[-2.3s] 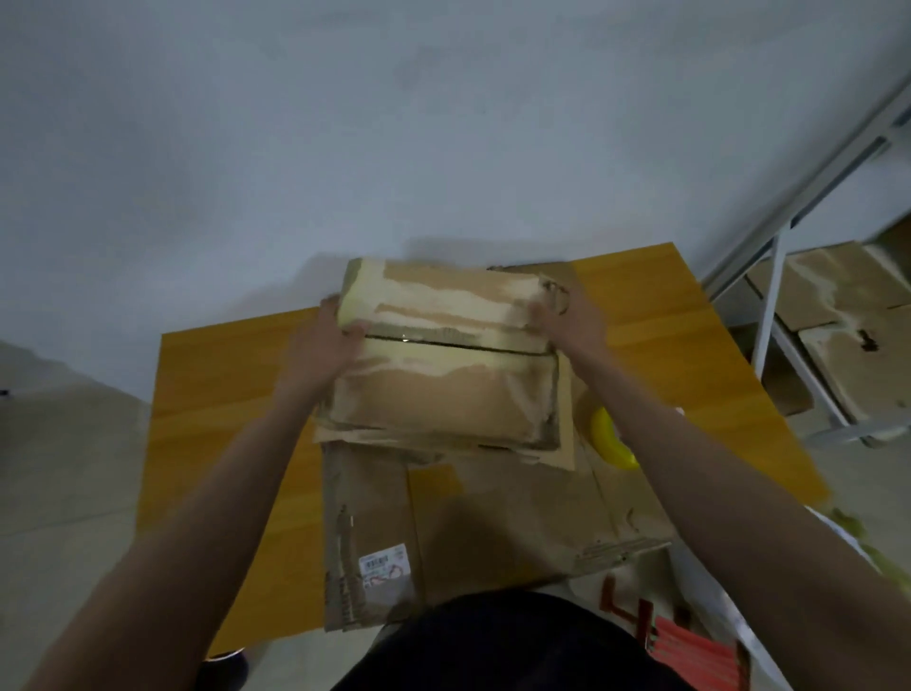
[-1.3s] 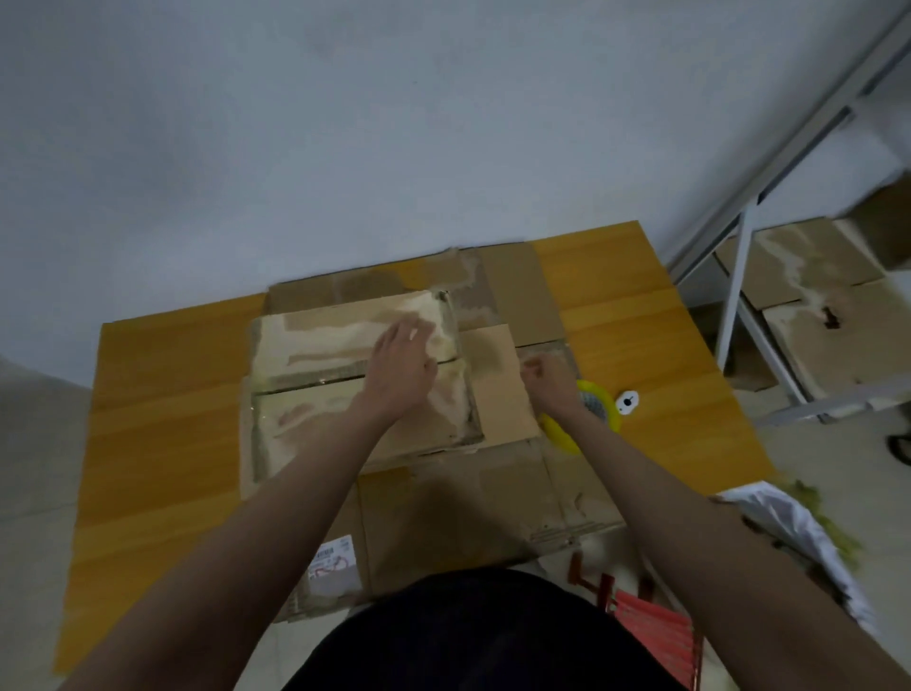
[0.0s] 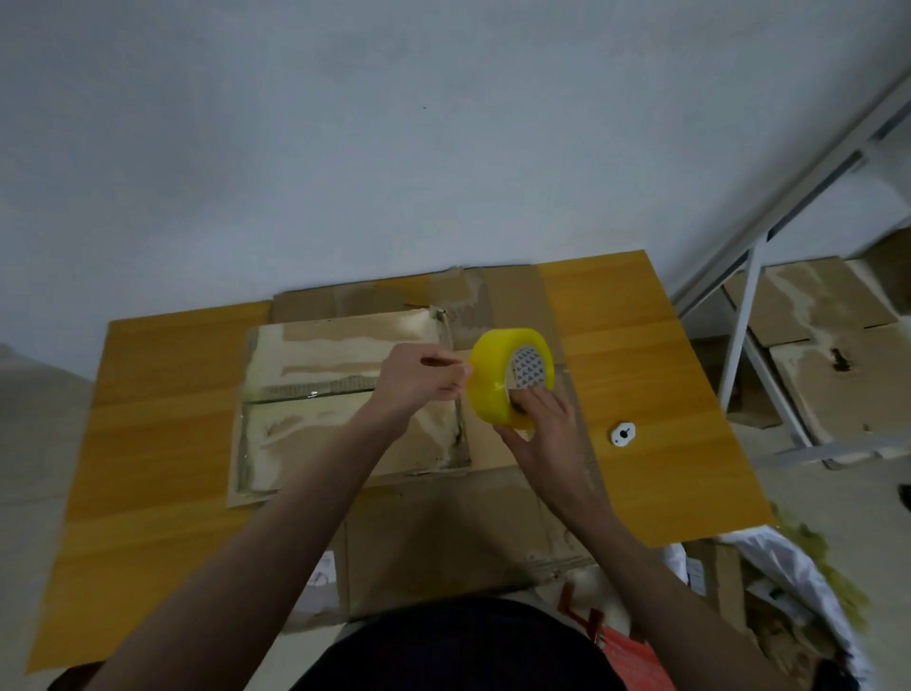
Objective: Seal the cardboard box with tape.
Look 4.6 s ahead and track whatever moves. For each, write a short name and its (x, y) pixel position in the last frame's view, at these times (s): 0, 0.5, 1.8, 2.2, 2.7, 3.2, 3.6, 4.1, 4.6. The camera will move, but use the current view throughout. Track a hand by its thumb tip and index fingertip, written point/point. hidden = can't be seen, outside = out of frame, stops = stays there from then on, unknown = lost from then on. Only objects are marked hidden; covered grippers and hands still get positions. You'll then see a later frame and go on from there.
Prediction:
yellow tape roll: (511, 376) (479, 390) (502, 419) (493, 410) (477, 410) (468, 402) (465, 399) (472, 389) (484, 396)
left hand: (473, 370)/(465, 366) (450, 354)/(450, 334) (474, 338)/(468, 335) (460, 328)/(457, 327) (441, 292)/(443, 290) (441, 302)/(444, 300) (444, 305)/(446, 307) (443, 321)/(457, 313) (434, 342)/(457, 316)
right hand: (496, 428)/(505, 405) (465, 405)/(482, 400) (508, 379)/(501, 396) (496, 389)/(493, 404) (479, 381)/(464, 396) (460, 354)/(453, 378) (455, 348)/(450, 372) (466, 346)/(458, 369) (485, 387)/(479, 395)

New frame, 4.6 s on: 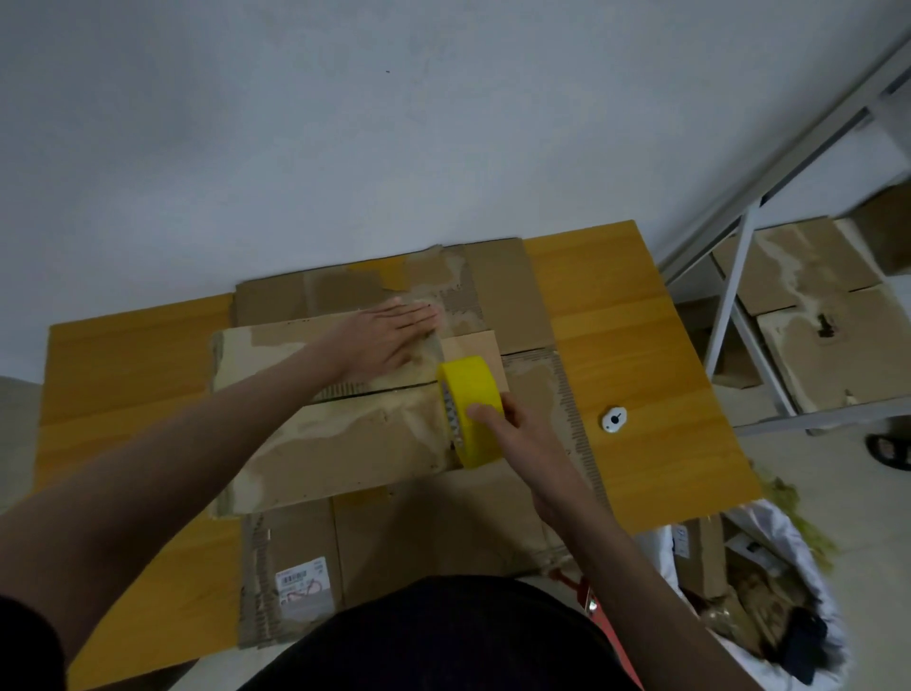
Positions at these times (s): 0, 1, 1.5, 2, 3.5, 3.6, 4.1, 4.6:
yellow tape roll: (471, 410) (478, 460) (488, 521) (485, 487) (477, 512) (480, 516) (487, 519) (491, 532)
left hand: (414, 345)/(437, 312) (425, 407)/(452, 370) (440, 481)/(458, 390) (449, 459)/(459, 390) (443, 453)/(467, 423) stops
right hand: (472, 402)/(467, 410) (473, 431)/(475, 441) (486, 471)/(487, 496) (488, 454)/(483, 468) (474, 492)/(464, 499) (476, 488)/(464, 497) (484, 482)/(478, 505) (483, 484)/(484, 522)

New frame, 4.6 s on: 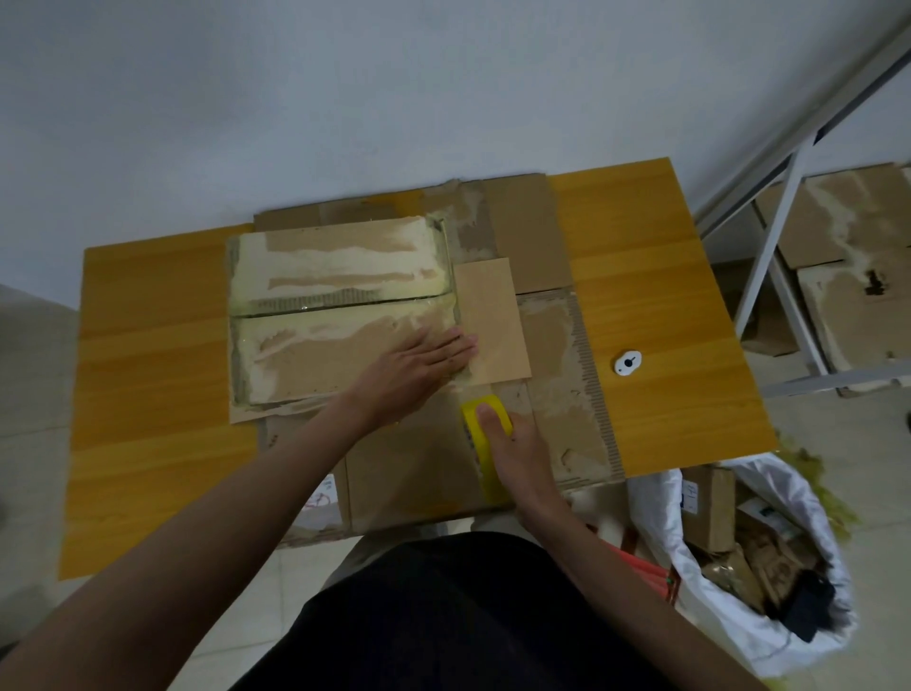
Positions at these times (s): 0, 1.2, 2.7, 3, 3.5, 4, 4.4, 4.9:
yellow tape roll: (488, 447) (470, 421) (468, 436) (470, 436) (473, 446) stops
small white cutter: (628, 362) (635, 358) (522, 397) (502, 397) (483, 411) (485, 409) (584, 416) (626, 427)
left hand: (444, 375)/(471, 343) (436, 375)/(469, 341) (470, 415)/(454, 416) (473, 407)/(445, 402) (475, 412)/(422, 385) stops
right hand: (483, 401)/(482, 439) (609, 383)/(619, 367) (524, 384)/(510, 370) (503, 385)/(496, 380) (487, 397)/(487, 396) (487, 393)/(486, 393) (586, 413)/(584, 405) (515, 380)/(514, 380)

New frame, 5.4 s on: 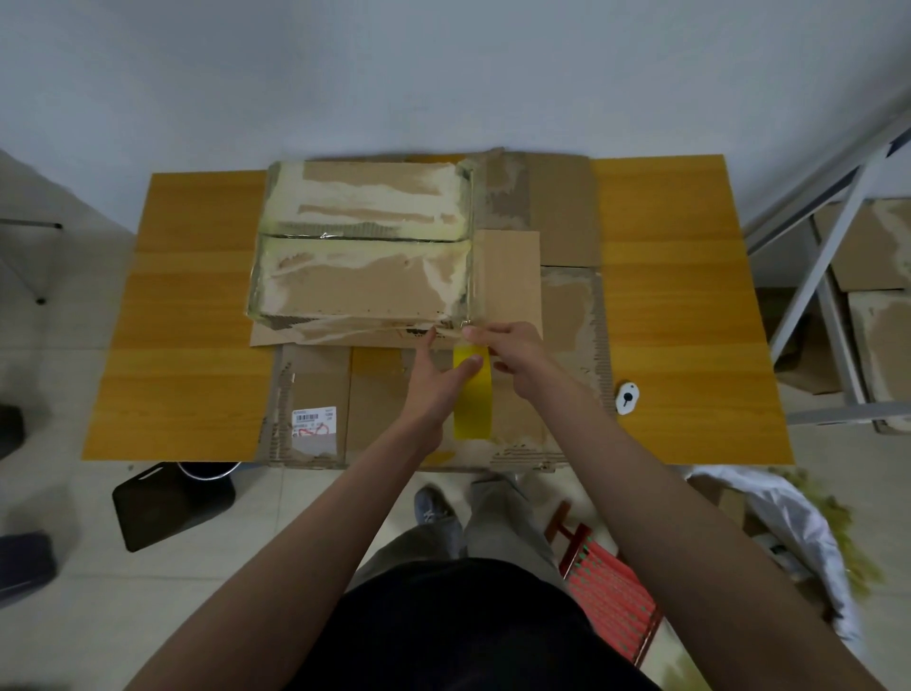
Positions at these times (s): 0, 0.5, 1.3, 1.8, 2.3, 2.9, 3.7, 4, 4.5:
yellow tape roll: (473, 390) (456, 404) (452, 401) (456, 400) (507, 382) (508, 384) (502, 364) (510, 362) (537, 362)
left hand: (480, 355)/(432, 327) (469, 366)/(421, 337) (465, 369)/(420, 340) (470, 373)/(427, 340) (518, 389)/(494, 325) (508, 376)/(510, 347) (495, 334)/(496, 339) (497, 335)/(499, 339) (508, 342)/(519, 347)
right hand: (461, 330)/(472, 333) (461, 334)/(471, 336) (459, 335)/(476, 336) (471, 331)/(490, 349) (510, 382)/(538, 370) (513, 388)/(539, 371) (503, 384)/(524, 353) (511, 362)/(527, 343) (532, 356)/(537, 334)

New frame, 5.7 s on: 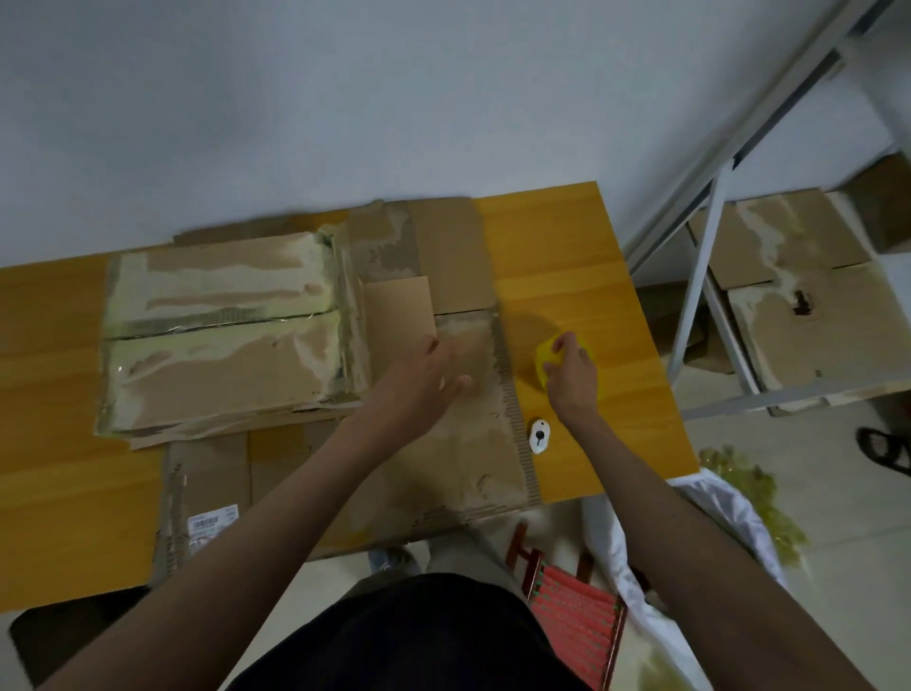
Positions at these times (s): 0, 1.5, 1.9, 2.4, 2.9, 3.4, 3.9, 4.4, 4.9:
left hand: (467, 374)/(458, 355) (316, 402)/(309, 339) (319, 397)/(337, 330) (344, 369)/(331, 304) (351, 307)/(329, 240) (339, 279)/(331, 230) (336, 272)/(333, 230) (286, 312)/(266, 264) (266, 361)/(266, 317)
right hand: (552, 365)/(558, 355) (344, 399)/(343, 378) (366, 393)/(360, 391) (346, 328)/(338, 305) (333, 257)/(324, 250) (335, 234)/(329, 230) (345, 336)/(345, 306) (348, 385)/(352, 388) (304, 356)/(309, 320)

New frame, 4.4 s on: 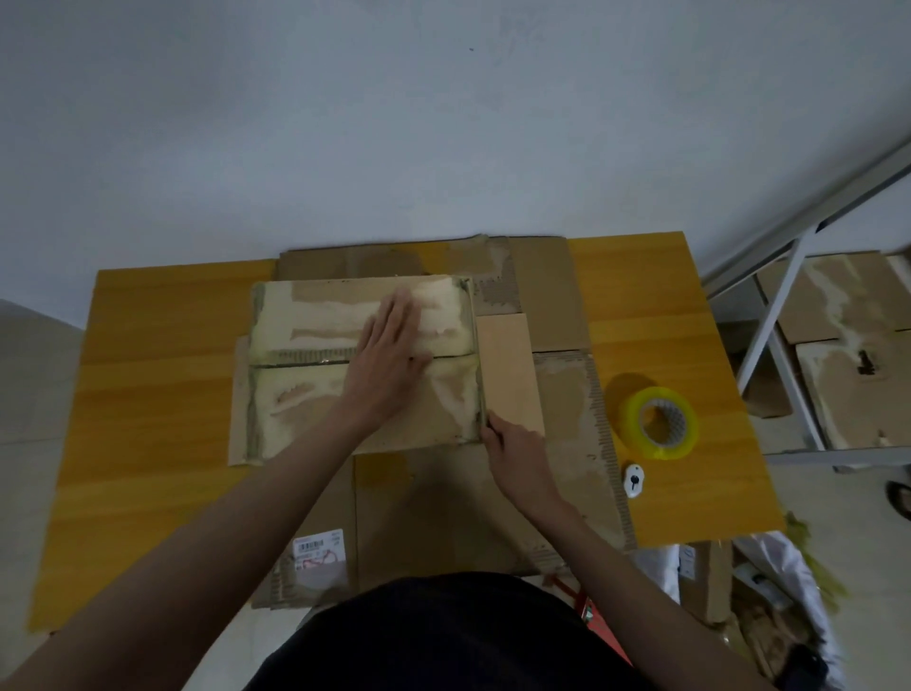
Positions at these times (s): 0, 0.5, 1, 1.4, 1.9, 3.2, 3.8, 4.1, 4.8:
small cardboard box: (364, 365) (364, 365) (364, 365) (367, 360) (394, 320) (431, 365) (456, 376) stops
left hand: (427, 349)/(411, 301) (416, 398)/(408, 353) (284, 406)/(264, 361) (295, 327)/(257, 312) (292, 238)/(253, 231) (296, 298)/(298, 320) (271, 395)/(242, 389) (268, 435)/(243, 385) (361, 430)/(369, 382)
right hand: (486, 426)/(482, 427) (448, 395)/(447, 358) (452, 399)/(456, 357) (447, 332)/(462, 301) (508, 279)/(528, 249) (558, 306)/(551, 317) (614, 408)/(639, 409) (633, 419)/(672, 397) (559, 420)/(548, 380)

